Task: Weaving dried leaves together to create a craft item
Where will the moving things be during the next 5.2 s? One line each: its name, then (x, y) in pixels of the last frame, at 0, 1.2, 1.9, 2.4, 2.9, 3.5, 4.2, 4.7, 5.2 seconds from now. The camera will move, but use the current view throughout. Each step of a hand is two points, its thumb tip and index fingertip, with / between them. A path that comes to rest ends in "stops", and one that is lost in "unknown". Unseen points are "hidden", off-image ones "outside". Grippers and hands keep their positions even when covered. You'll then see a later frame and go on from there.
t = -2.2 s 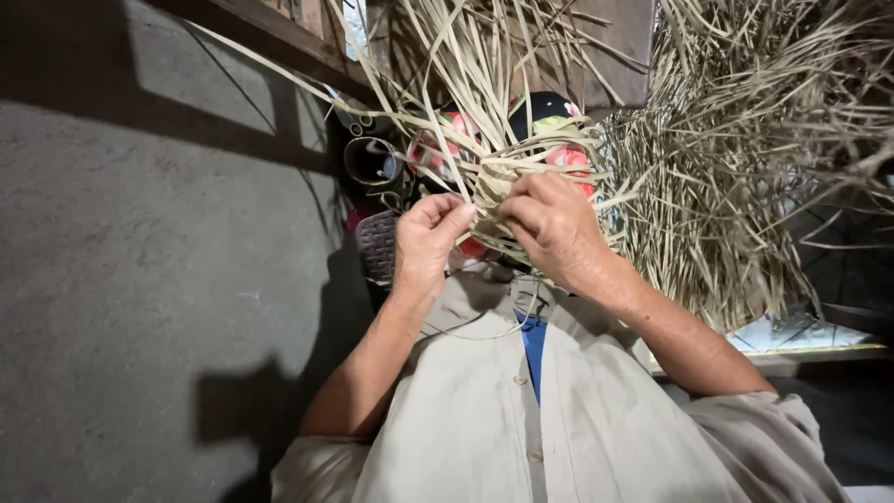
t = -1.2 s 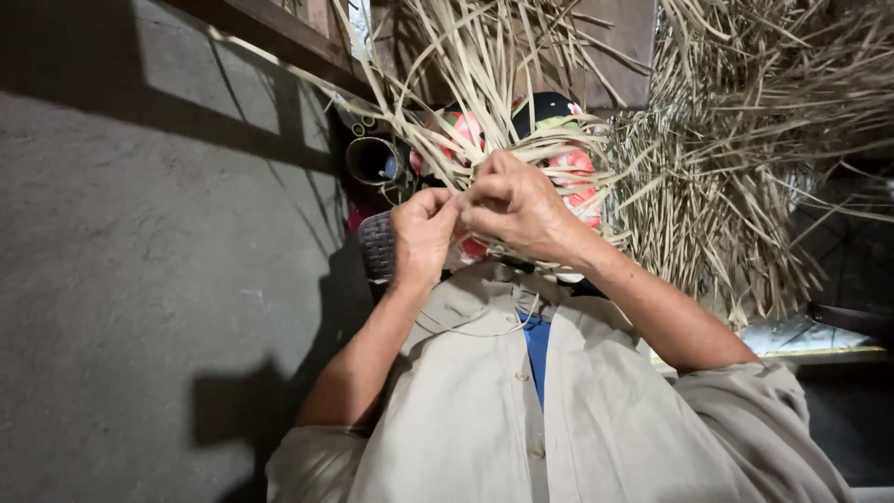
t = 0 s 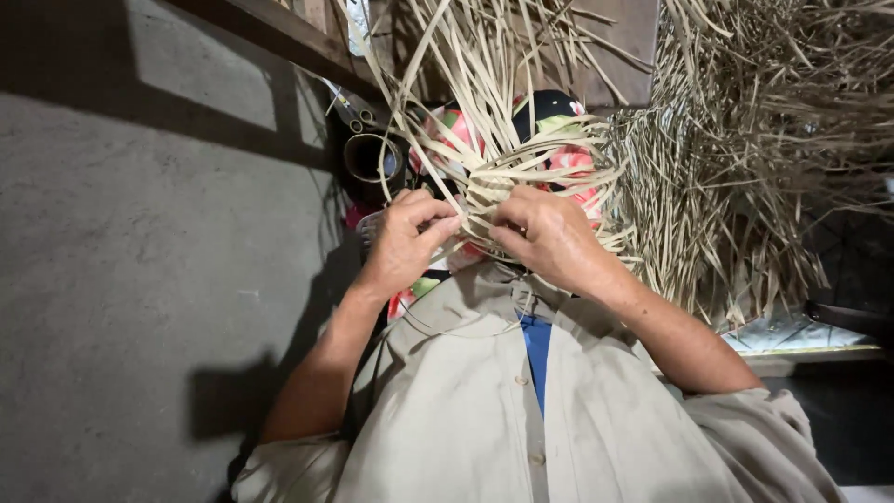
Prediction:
partly woven dried-leaf piece: (490, 191) (496, 193) (497, 199) (495, 199) (499, 198) (503, 198) (506, 200) (504, 201) (504, 209)
left hand: (463, 223)/(460, 222) (469, 218)/(472, 226) (476, 215)/(470, 215) (477, 207)/(476, 212) (479, 223)/(471, 219) (474, 195)/(478, 193) (480, 216)/(493, 213) (411, 207)/(408, 153) (471, 238)/(459, 236)
right hand: (494, 237)/(498, 227) (489, 251)/(490, 242) (489, 222)/(477, 220) (494, 213)/(500, 203) (481, 269)/(454, 241) (512, 246)/(509, 245) (498, 238)/(520, 236) (504, 223)/(521, 229) (519, 151)/(530, 114)

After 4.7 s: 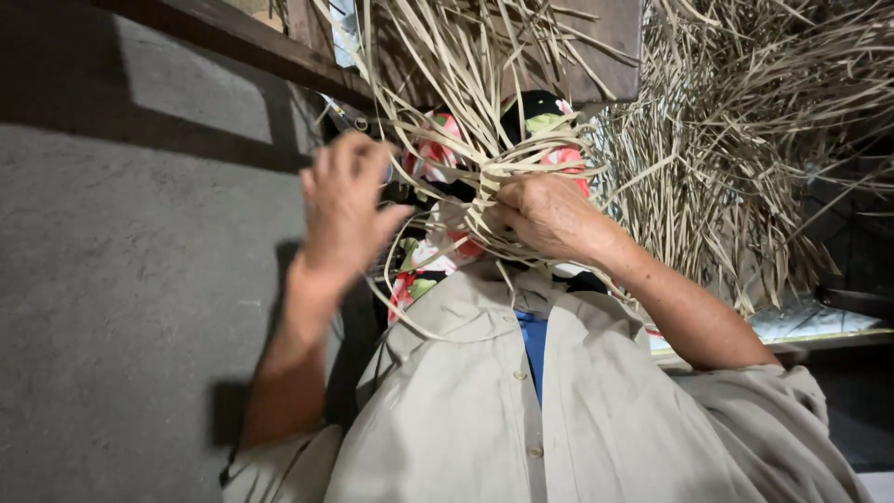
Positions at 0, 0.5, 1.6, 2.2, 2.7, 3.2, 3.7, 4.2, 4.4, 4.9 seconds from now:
partly woven dried-leaf piece: (494, 193) (492, 200) (490, 212) (494, 196) (487, 202) (500, 190) (514, 195) (504, 202) stops
left hand: (403, 205)/(394, 151) (462, 232)/(449, 231) (432, 68)/(372, 42) (492, 203)/(479, 201) (471, 196)/(476, 206) (472, 175)/(469, 182) (488, 182)/(479, 189) (373, 185)/(425, 198) (374, 186)/(419, 196) (373, 185)/(409, 196)
right hand: (496, 215)/(514, 219) (503, 141)/(515, 103) (522, 235)/(527, 229) (533, 190)/(540, 151) (468, 202)/(470, 192) (525, 183)/(533, 189) (623, 168)/(644, 139) (670, 68)/(665, 63) (606, 79)/(601, 81) (575, 76)/(572, 76)

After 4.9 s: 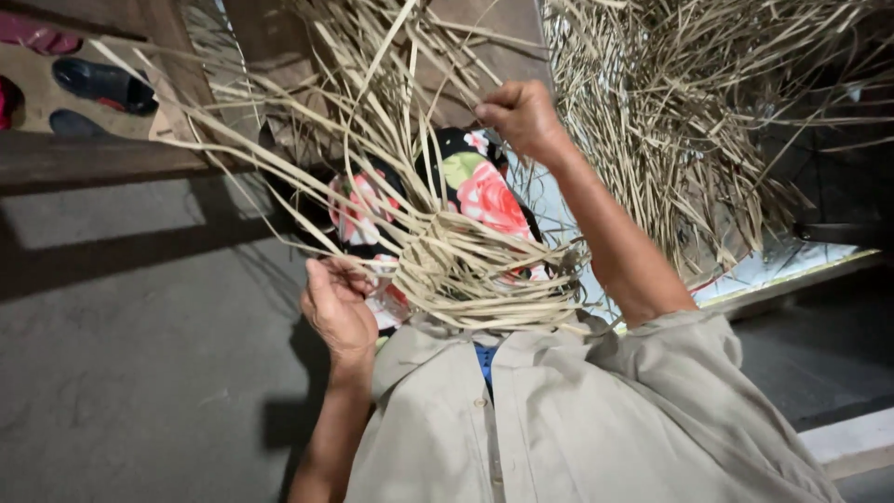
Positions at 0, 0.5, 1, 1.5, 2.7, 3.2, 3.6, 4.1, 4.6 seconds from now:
single dried leaf strip: (454, 81) (493, 190) (629, 172) (414, 286) (385, 282) (404, 287) (411, 260) (401, 271) (393, 267)
left hand: (306, 266)/(345, 267) (278, 284)/(321, 272) (348, 297)/(363, 295) (388, 290)/(397, 293) (266, 192)/(274, 194) (224, 190)/(231, 189) (305, 257)/(294, 260) (394, 293)/(398, 298) (387, 280)/(391, 277)
right hand: (482, 113)/(479, 113) (487, 165)/(458, 147) (644, 191)/(649, 187) (433, 283)/(424, 277) (534, 347)/(538, 340) (641, 367)/(619, 359) (473, 273)/(455, 265) (436, 228)/(443, 231) (483, 217)/(467, 217)

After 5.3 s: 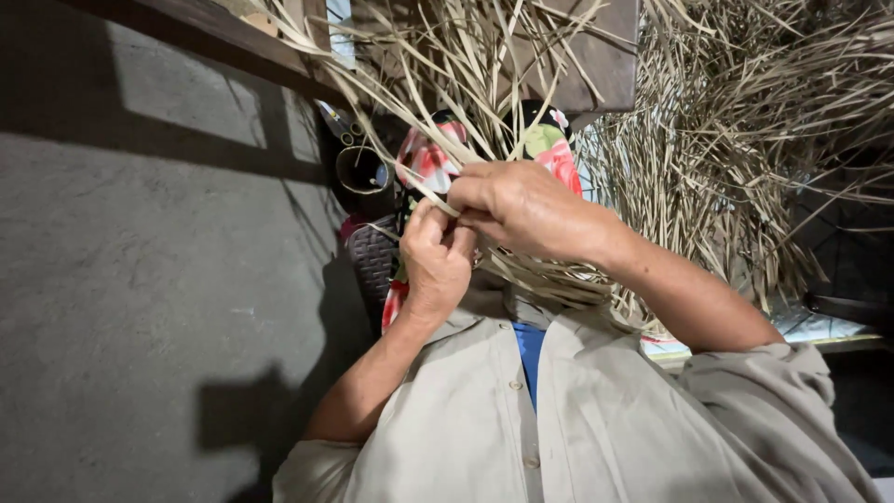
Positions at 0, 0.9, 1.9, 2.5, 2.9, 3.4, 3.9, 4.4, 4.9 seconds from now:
partly woven dried-leaf piece: (496, 224) (503, 229) (506, 222) (509, 230) (510, 223) (508, 225) (505, 223) (510, 227) (515, 240)
left hand: (465, 215)/(468, 222) (477, 217)/(474, 228) (475, 212)/(477, 212) (479, 210)/(480, 217) (480, 210)/(476, 222) (481, 202)/(479, 206) (483, 197)/(478, 215) (487, 197)/(490, 202) (507, 201)/(499, 212)
right hand: (468, 220)/(462, 215) (473, 197)/(458, 196) (498, 232)/(494, 226) (465, 209)/(466, 202) (482, 200)/(492, 193) (490, 240)/(484, 224) (507, 210)/(518, 198) (507, 224)/(522, 218) (503, 226)/(502, 224)

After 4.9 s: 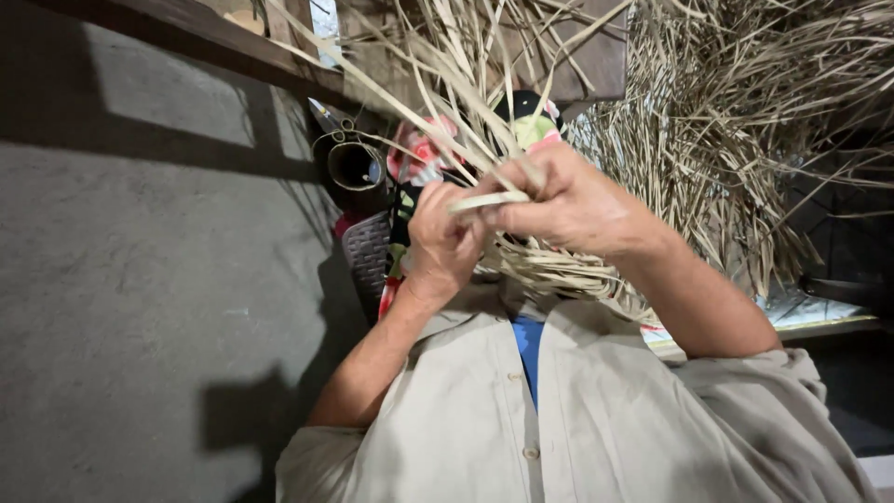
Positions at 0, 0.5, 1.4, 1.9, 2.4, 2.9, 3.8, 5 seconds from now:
partly woven dried-leaf piece: (503, 238) (505, 233) (500, 207) (498, 200) (496, 196) (501, 194) (514, 184) (514, 184)
single dried leaf strip: hidden hidden hidden hidden (568, 31) outside (657, 110) (522, 224)
left hand: (493, 198)/(485, 209) (472, 189)/(477, 200) (388, 133)/(390, 141) (473, 198)/(463, 203) (466, 201)/(455, 213) (468, 202)/(458, 214) (488, 218)/(486, 225) (498, 216)/(511, 215)
right hand: (489, 223)/(488, 222) (505, 193)/(511, 205) (525, 245)/(528, 243) (512, 233)/(533, 235) (586, 84)/(584, 87) (533, 66)/(534, 60) (681, 170)/(683, 172) (539, 225)/(536, 241)

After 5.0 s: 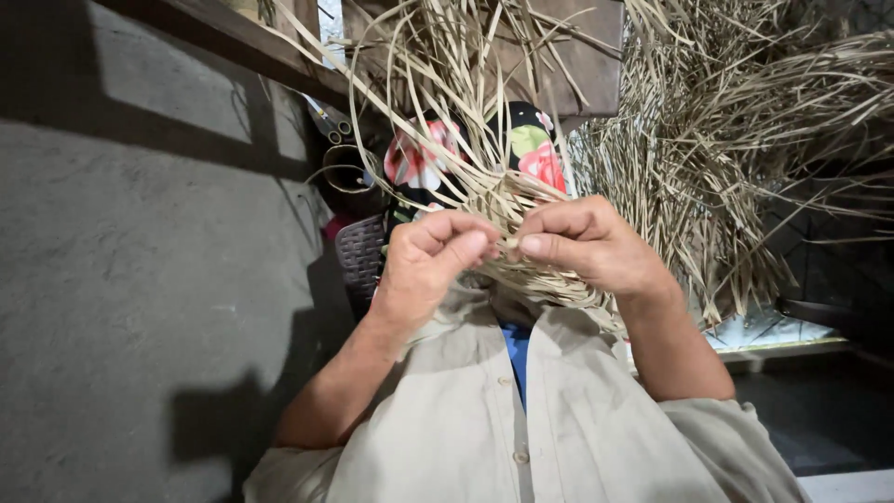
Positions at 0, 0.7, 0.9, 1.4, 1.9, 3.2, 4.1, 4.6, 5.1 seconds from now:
single dried leaf strip: (506, 245) (506, 263) (505, 264) (508, 263) (507, 263) (503, 255) (510, 260) stops
left hand: (483, 235)/(496, 234) (503, 269)/(505, 263) (501, 268)/(503, 260) (503, 268)/(505, 260) (503, 268)/(506, 262) (495, 260)/(501, 254) (507, 266)/(511, 258) stops
right hand: (523, 247)/(518, 263) (512, 266)/(517, 278) (513, 267)/(517, 276) (513, 266)/(520, 274) (515, 266)/(522, 274) (508, 257)/(517, 267) (511, 264)/(516, 268) stops

